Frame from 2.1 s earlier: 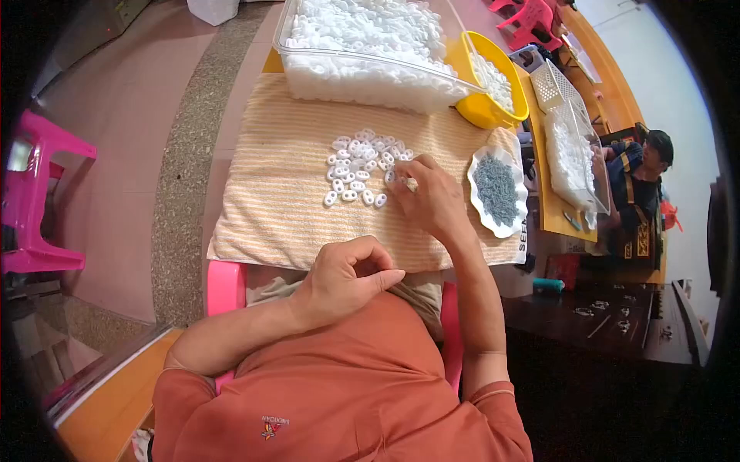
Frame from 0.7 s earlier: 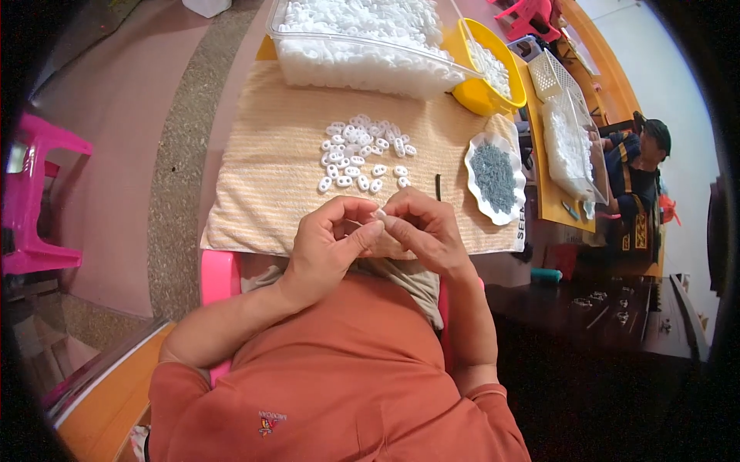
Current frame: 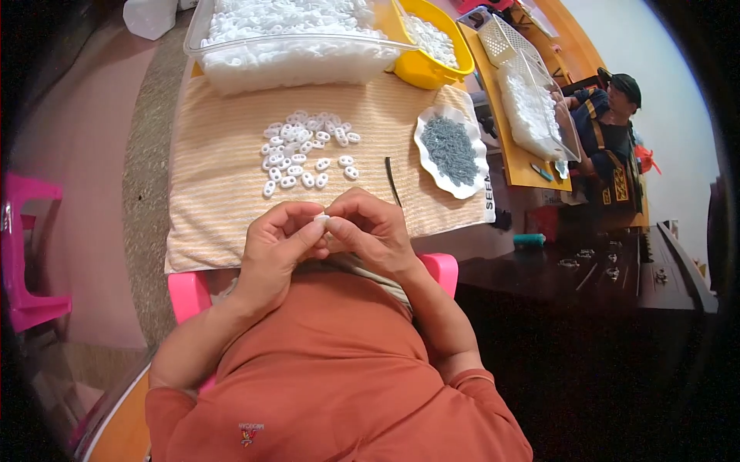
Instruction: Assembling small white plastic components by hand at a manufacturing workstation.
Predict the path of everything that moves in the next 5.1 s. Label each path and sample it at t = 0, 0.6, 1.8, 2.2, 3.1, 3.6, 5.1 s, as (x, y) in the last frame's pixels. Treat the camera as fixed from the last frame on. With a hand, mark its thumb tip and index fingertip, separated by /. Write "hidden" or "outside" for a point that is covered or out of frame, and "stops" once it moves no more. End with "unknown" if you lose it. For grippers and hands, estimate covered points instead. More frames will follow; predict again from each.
small white plastic insert: (323, 218) (334, 228) hidden (337, 235) (340, 240) (342, 243) hidden
tiny grey metal spring: hidden hidden hidden hidden (447, 184) (345, 242) hidden
left hand: (315, 220)/(320, 213) (326, 232)/(330, 225) unknown
right hand: (335, 223)/(331, 220) (439, 192)/(445, 181) (437, 188)/(445, 176) (438, 188)/(443, 182) (448, 190)/(448, 185) (355, 241)/(351, 240) (349, 244)/(343, 239)

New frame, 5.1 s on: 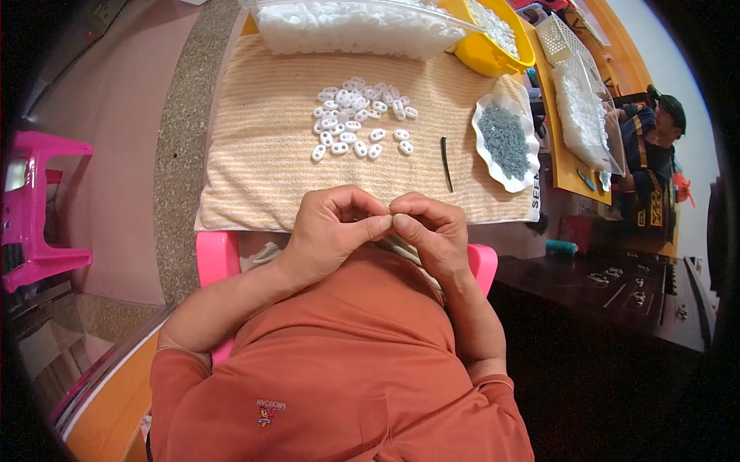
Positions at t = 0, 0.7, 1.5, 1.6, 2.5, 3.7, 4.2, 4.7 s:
small white plastic insert: hidden hidden hidden hidden hidden (393, 220) (390, 221) (377, 208)
left hand: (386, 223)/(384, 216) (388, 228)/(385, 222) (385, 223)/(384, 219) (384, 223)/(383, 219) (382, 226)/(381, 219) (388, 223)/(386, 219) (388, 223)/(388, 218) (383, 212)/(390, 194)
right hand: (397, 221)/(392, 214) (401, 226)/(399, 215) (400, 223)/(398, 213) (400, 223)/(397, 213) (398, 220)/(397, 212) (406, 228)/(402, 213) (400, 227)/(396, 217) (412, 209)/(405, 204)

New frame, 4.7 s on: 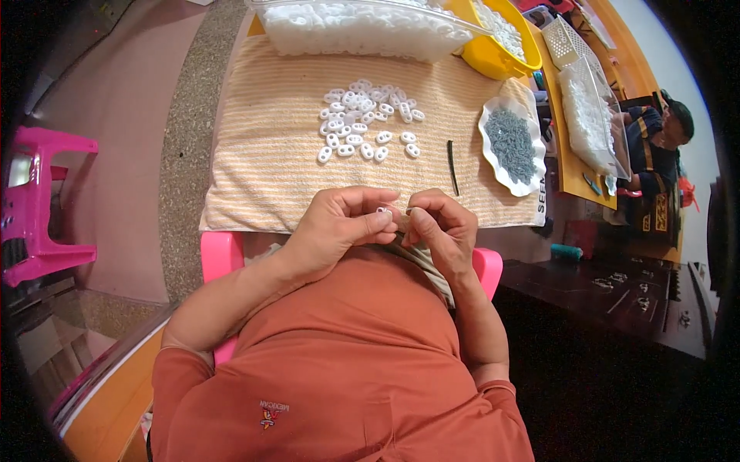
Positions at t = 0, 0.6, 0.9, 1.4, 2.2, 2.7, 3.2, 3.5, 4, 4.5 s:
small white plastic insert: (383, 211) (397, 217) (396, 215) (392, 213) (387, 216) (379, 210) (387, 214) stops
left hand: (389, 215)/(396, 197) (387, 216)/(393, 209) (387, 217)/(393, 210) (393, 220)/(387, 217) (391, 225)/(383, 217) (384, 215)/(373, 211) (393, 220)/(384, 217) (393, 219)/(387, 216) (389, 215)/(393, 207) (385, 216)/(393, 204)
right hand: (418, 212)/(411, 208) (409, 220)/(403, 215) (409, 218)/(406, 215) (401, 222)/(398, 220) (400, 221)/(391, 228) (449, 195)/(448, 193) (445, 215)/(446, 203) (404, 230)/(402, 218) (408, 219)/(404, 217) (404, 216)/(397, 215)

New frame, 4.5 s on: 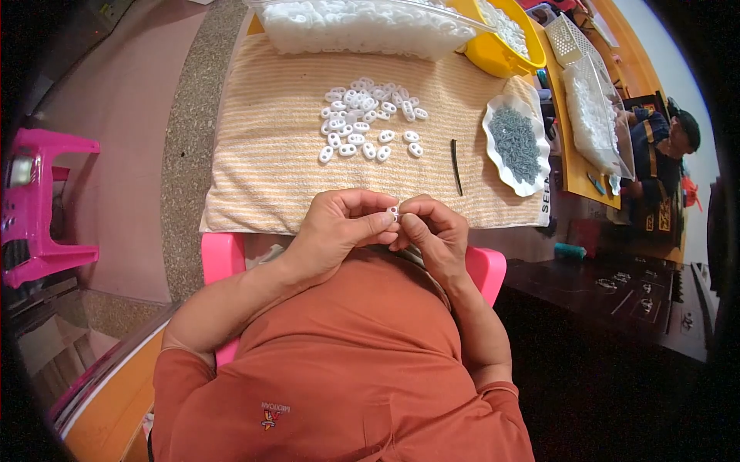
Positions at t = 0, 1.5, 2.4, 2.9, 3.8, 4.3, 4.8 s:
white oval two-hole plastic housing: (386, 135) (386, 135) (386, 135) (386, 135) (386, 135) (399, 162) (411, 189)
right hand: (407, 217)/(400, 216) (404, 215)/(395, 216) (404, 217)/(397, 219) (405, 215)/(396, 221) (411, 152)/(404, 137) (402, 149)/(400, 135) (411, 197)/(408, 179)

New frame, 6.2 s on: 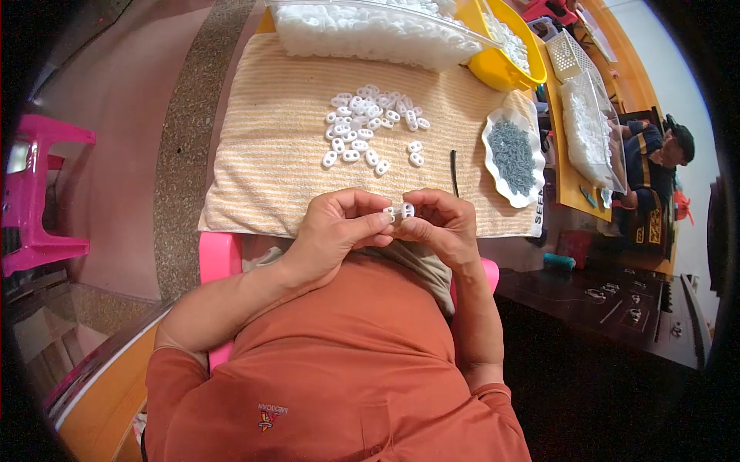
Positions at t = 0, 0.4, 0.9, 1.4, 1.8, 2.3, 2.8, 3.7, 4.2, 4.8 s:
white oval two-hole plastic housing: (408, 210) (403, 213) (400, 216) (400, 218) (400, 218) (400, 219) (402, 221) (403, 230) (398, 223) (425, 209)
left hand: (384, 215)/(386, 205) (385, 215)/(388, 206) (386, 217)/(390, 209) (387, 219)/(390, 212) (388, 217)/(389, 214) (387, 220)/(390, 217) (388, 220)/(389, 215) (391, 228)/(387, 228) (387, 221)/(383, 221) (387, 215)/(387, 220)
right hand: (407, 224)/(404, 197) (403, 225)/(401, 202) (399, 229)/(396, 203) (399, 231)/(396, 205) (401, 232)/(395, 206) (401, 233)/(395, 209) (402, 233)/(396, 208) (394, 243)/(393, 218) (393, 238)/(389, 211) (420, 219)/(423, 198)

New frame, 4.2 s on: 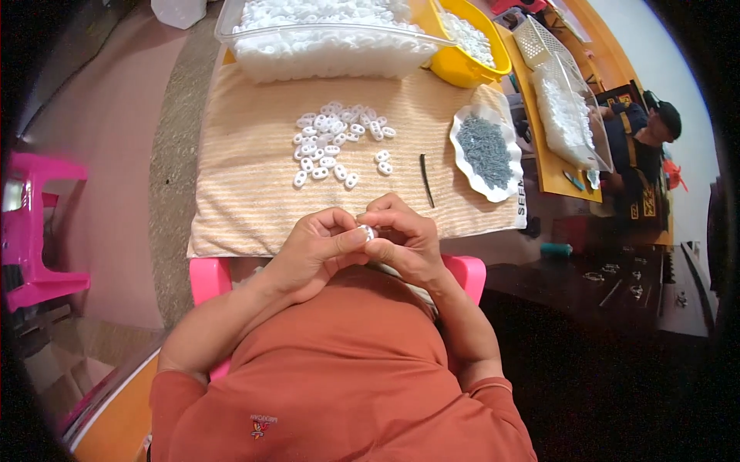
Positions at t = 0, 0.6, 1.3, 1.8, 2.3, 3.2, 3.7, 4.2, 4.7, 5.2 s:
white oval two-hole plastic housing: (368, 232) (392, 216) (521, 123) (519, 126) (568, 61) hidden hidden hidden hidden hidden
small white plastic insert: hidden hidden hidden hidden hidden hidden hidden (362, 202) (362, 215) (363, 228)
left hand: (359, 232)/(356, 232) (357, 226)/(360, 231) (359, 230)/(361, 231) (358, 229)/(361, 230) (361, 234)/(362, 237) (364, 233)/(365, 234) (363, 232)/(363, 233) (351, 216)/(354, 211) (356, 227)/(354, 225) (362, 234)/(366, 222)
right hand: (368, 247)/(361, 222) (393, 226)/(394, 205) (509, 127)/(527, 115) (514, 131)/(526, 113) (553, 62)/(566, 58) (389, 165)/(389, 154) (362, 143)/(362, 135) (370, 192)/(368, 187) (369, 222)/(360, 225) (447, 193)/(453, 183)

